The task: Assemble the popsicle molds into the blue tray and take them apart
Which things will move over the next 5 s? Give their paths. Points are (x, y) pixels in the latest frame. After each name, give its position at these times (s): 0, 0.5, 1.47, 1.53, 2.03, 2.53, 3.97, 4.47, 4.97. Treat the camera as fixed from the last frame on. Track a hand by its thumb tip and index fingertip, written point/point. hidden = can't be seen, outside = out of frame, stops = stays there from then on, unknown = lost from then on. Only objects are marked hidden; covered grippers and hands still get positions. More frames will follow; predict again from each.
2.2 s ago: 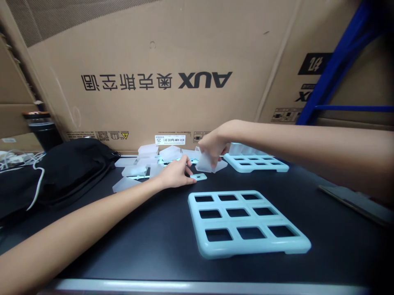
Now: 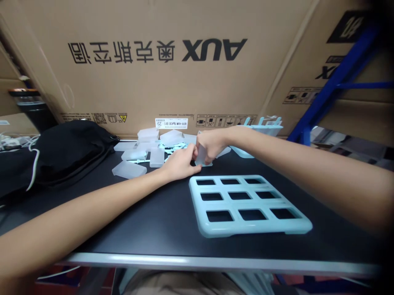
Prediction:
translucent popsicle mold: (203, 153) (199, 120) (199, 152) (199, 152) (199, 151) (253, 115) (284, 136) hidden hidden
light blue slotted mold lid: (205, 164) (182, 126) (199, 146) (199, 146) (197, 143) (251, 107) (282, 128) hidden hidden
light blue popsicle stick: hidden (202, 140) (203, 121) (204, 121) (198, 136) hidden (284, 119) hidden hidden
left hand: (200, 167)/(197, 158) (185, 129)/(172, 115) (207, 162)/(199, 144) (206, 161)/(198, 145) (208, 157)/(195, 145) (263, 112)/(254, 106) (245, 196)/(249, 186) (241, 204)/(241, 196) (237, 212)/(235, 196)

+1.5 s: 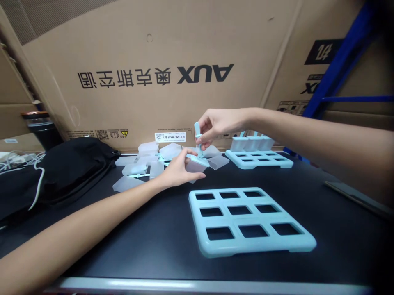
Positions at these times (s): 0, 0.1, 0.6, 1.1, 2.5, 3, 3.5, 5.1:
light blue nine-slot tray: (244, 217) (244, 217) (244, 217) (244, 217) (244, 217) (244, 216) (248, 217) (246, 208)
translucent popsicle mold: (195, 169) (195, 169) (194, 168) (239, 133) (277, 148) hidden hidden hidden
light blue slotted mold lid: (197, 159) (197, 159) (195, 157) (243, 121) (277, 138) hidden hidden hidden
light blue popsicle stick: (198, 137) (199, 137) (195, 150) hidden (278, 130) hidden hidden hidden
left hand: (205, 175)/(197, 157) (205, 175)/(196, 158) (206, 170)/(193, 158) (255, 127)/(246, 121) (243, 211)/(247, 200) (240, 219)/(241, 210) (236, 229)/(233, 211) (206, 169)/(198, 161)
right hand: (194, 145)/(201, 143) (194, 147)/(200, 145) (191, 138)/(187, 135) (211, 96)/(214, 93) (265, 140)/(278, 136) unknown

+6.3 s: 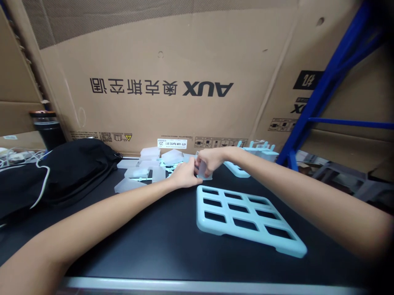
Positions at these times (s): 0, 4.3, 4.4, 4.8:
light blue nine-slot tray: (243, 215) (245, 219) (244, 217) (227, 209)
left hand: (202, 181)/(197, 168) (223, 226)/(233, 231) (214, 224)/(220, 227) (211, 224)/(211, 224)
right hand: (207, 177)/(203, 172) (194, 166)/(189, 159) unknown

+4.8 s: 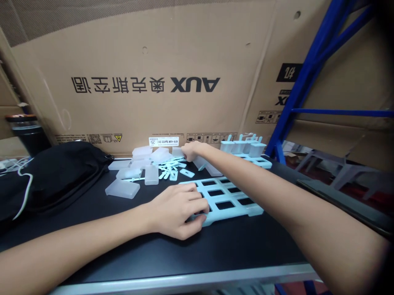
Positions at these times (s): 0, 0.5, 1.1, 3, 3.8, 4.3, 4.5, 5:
light blue nine-slot tray: (219, 202) (211, 196) stops
translucent popsicle mold: (199, 161) (210, 151) (202, 156) (245, 146) (247, 151) (246, 151) hidden hidden
translucent popsicle mold: (214, 170) (214, 170) (214, 170) (214, 170) (214, 170) (214, 170) (214, 170) (202, 155)
translucent popsicle mold: (122, 189) (122, 189) (122, 189) (123, 189) (130, 187) (132, 185) (136, 186) (146, 192)
light blue slotted mold lid: (202, 167) (216, 156) (197, 162) (246, 137) (247, 143) (246, 144) hidden hidden
light blue popsicle stick: hidden hidden (178, 165) (247, 133) (250, 138) (250, 138) hidden hidden
left hand: (202, 217)/(203, 217) (182, 165)/(182, 156) (178, 163)/(181, 173) (123, 191)/(126, 182) (132, 196)/(136, 182) (137, 195)/(139, 183) (140, 194)/(141, 182) (150, 199)/(156, 182)
right hand: (190, 162)/(186, 158) (194, 155)/(192, 155) (201, 129)/(206, 142) (240, 142)/(249, 136) (243, 149)/(250, 145) (242, 149)/(254, 140) (220, 152)/(225, 154) (206, 159)/(207, 157)

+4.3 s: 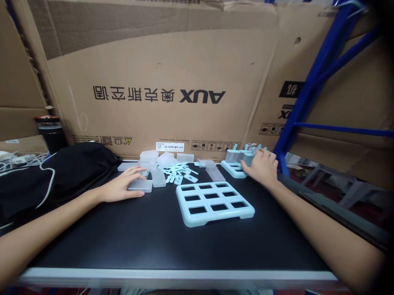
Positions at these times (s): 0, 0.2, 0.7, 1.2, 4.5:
translucent popsicle mold: (215, 174) (215, 174) (208, 161) (200, 167) (206, 155)
translucent popsicle mold: (140, 185) (143, 186) (153, 192) (157, 193) (157, 193)
light blue slotted mold lid: hidden hidden hidden (185, 170) (202, 162)
left hand: (143, 194)/(145, 183) (146, 194)/(148, 183) (156, 198)/(162, 184) (185, 175)/(189, 173) outside
right hand: (244, 158)/(256, 150) (223, 159)/(228, 161) (209, 165)/(210, 163) (207, 172)/(202, 168) (209, 159)/(202, 152)

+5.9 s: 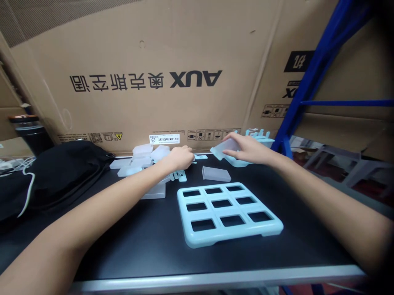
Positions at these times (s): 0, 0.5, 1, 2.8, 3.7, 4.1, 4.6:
translucent popsicle mold: (225, 148) (229, 142) (222, 148) hidden (273, 148) (273, 148) hidden
translucent popsicle mold: (216, 174) (216, 174) (216, 174) (216, 174) (216, 174) (208, 149) (213, 156)
light blue slotted mold lid: (216, 153) (214, 144) (210, 144) hidden (275, 142) stops
light blue slotted mold lid: (201, 157) (201, 157) (201, 157) (201, 157) (201, 157) (201, 157) (208, 168)
light blue popsicle stick: (193, 160) (209, 144) (203, 141) hidden (276, 137) stops
left hand: (190, 160)/(189, 162) (205, 145)/(208, 147) (206, 144)/(206, 138) (212, 208)/(212, 210) (188, 200)/(191, 197) (156, 184)/(155, 185) (174, 182)/(172, 178)

